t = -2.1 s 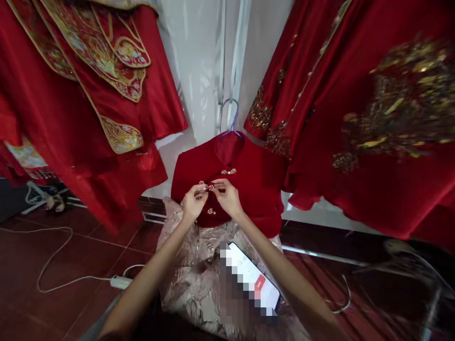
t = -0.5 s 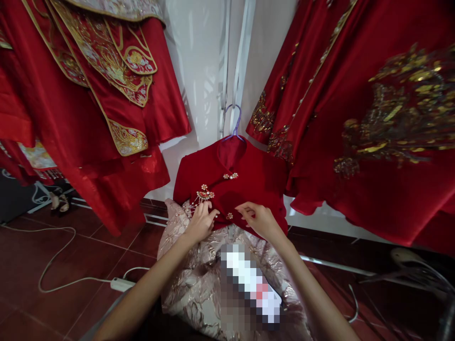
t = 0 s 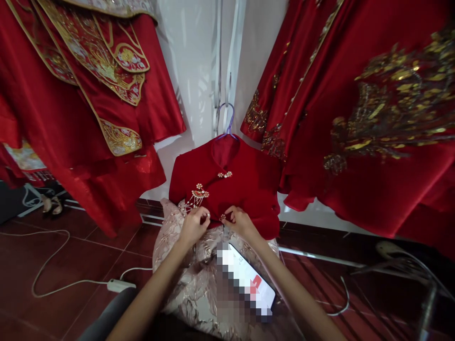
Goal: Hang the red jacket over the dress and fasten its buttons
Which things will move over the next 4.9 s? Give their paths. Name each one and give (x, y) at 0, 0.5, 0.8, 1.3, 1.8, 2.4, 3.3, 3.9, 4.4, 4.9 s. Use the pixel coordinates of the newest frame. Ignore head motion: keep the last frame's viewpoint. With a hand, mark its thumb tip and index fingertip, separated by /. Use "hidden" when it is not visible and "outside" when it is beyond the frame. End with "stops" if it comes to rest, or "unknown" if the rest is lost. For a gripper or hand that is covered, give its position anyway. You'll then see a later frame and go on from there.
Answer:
right hand: (225, 220)/(226, 215) (224, 217)/(225, 211) (224, 220)/(227, 214) (225, 222)/(228, 216) (217, 223)/(219, 215) (218, 217)/(215, 213) (227, 218)/(224, 216) (222, 225)/(218, 215) stops

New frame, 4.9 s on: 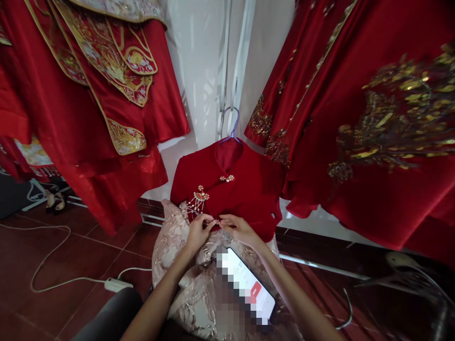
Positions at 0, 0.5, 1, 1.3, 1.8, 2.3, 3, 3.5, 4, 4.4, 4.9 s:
red jacket with floral buttons: (227, 189) (227, 189) (226, 189) (226, 188) (226, 189) (227, 189) (226, 189) (229, 190) (230, 191) (227, 189) (186, 190)
left hand: (215, 223)/(214, 221) (215, 222)/(214, 222) (213, 222)/(214, 222) (213, 223)/(213, 224) (222, 233)/(220, 232) (204, 194)/(204, 194) unknown
right hand: (220, 226)/(219, 218) (220, 227)/(218, 219) (220, 228)/(218, 219) (220, 230)/(218, 218) (220, 235)/(220, 220) (219, 228)/(222, 222) (216, 229)/(221, 222) (226, 231)/(238, 229) (233, 215)/(235, 212) (225, 161)/(244, 162) (263, 168)/(270, 172)

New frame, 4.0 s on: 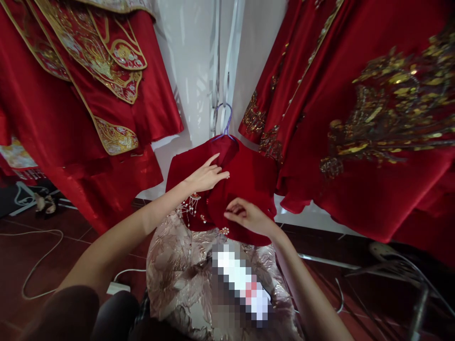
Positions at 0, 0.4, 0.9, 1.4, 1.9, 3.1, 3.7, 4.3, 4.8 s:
red jacket with floral buttons: (223, 189) (219, 187) (178, 190) (177, 215) stops
pale pink satin dress: (204, 277) (204, 277) (204, 277) (213, 243) (215, 242) (211, 250) (211, 252) (213, 249) (214, 246)
left hand: (223, 179)/(229, 181) (196, 167)/(196, 143) (172, 155)/(175, 150) (170, 209)/(176, 206) (184, 156)/(182, 166) (222, 193)/(220, 196) (222, 192)/(219, 193) (234, 186)/(228, 191) (205, 167)/(208, 171)
right hand: (226, 214)/(229, 210) (217, 158)/(237, 159) (256, 165)/(264, 169) (275, 156)/(271, 156) (272, 156)/(270, 155) (294, 174)/(293, 174) (294, 167)/(294, 167) (264, 153)/(262, 153) (268, 151)/(266, 151)

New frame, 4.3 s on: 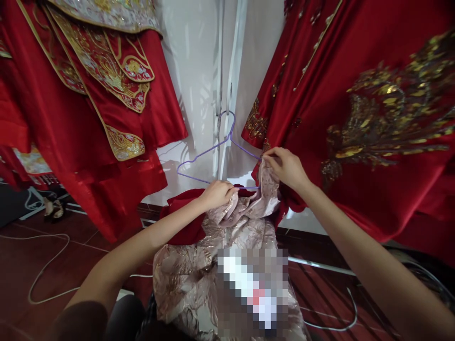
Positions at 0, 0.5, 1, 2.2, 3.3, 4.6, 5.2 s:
red jacket with floral buttons: (186, 218) (186, 218) (186, 218) (181, 199) (195, 188) (226, 190) (231, 191)
pale pink satin dress: (219, 252) (220, 248) (220, 249) (219, 251) (212, 273) stops
left hand: (238, 190)/(233, 195) (210, 172)/(213, 175) (178, 174)/(181, 177) (196, 143)/(193, 145) (207, 159)/(203, 161) (204, 161)/(203, 163) (225, 182)/(227, 179)
right hand: (267, 157)/(265, 158) (271, 156)/(269, 156) (272, 155)/(273, 155) (266, 161)/(267, 164) (243, 163)/(247, 161) (235, 181)/(243, 178) (237, 185)/(235, 180)

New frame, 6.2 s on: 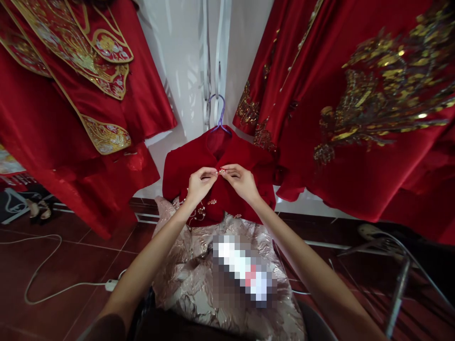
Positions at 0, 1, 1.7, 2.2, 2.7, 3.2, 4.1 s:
left hand: (218, 176)/(217, 173) (219, 175)/(222, 174) (213, 190)/(217, 176) (198, 190)/(194, 187) (199, 190)/(198, 185) (197, 190)/(197, 186) (210, 217)/(199, 201)
right hand: (223, 174)/(223, 170) (224, 173)/(223, 168) (225, 186)/(230, 175) (213, 202)/(215, 201) (206, 187)/(208, 187) (202, 186)/(203, 186) (234, 206)/(230, 207)

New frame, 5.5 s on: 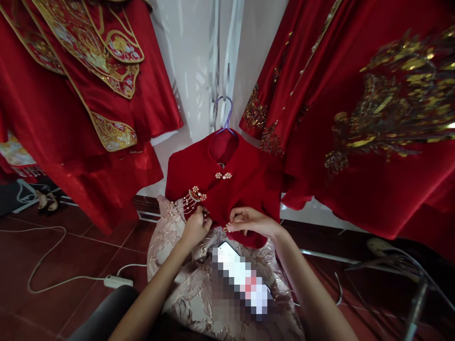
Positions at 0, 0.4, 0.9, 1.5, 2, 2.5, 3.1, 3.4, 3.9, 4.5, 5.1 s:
left hand: (210, 218)/(208, 212) (207, 219)/(207, 213) (212, 223)/(212, 218) (210, 221)/(211, 217) (210, 221)/(208, 217) (212, 221)/(210, 220) (211, 220)/(211, 220) (213, 216)/(212, 218) (199, 189)/(199, 190) (225, 179)/(223, 175) (229, 176)/(226, 175)
right hand: (228, 227)/(232, 225) (218, 216)/(222, 213) (218, 217)/(212, 213) (216, 217)/(211, 214) (228, 208)/(223, 206) (216, 220)/(215, 214) (217, 220)/(215, 216) (217, 221)/(215, 216) (223, 218)/(221, 216) (236, 229)/(234, 226) (238, 233)/(233, 228)

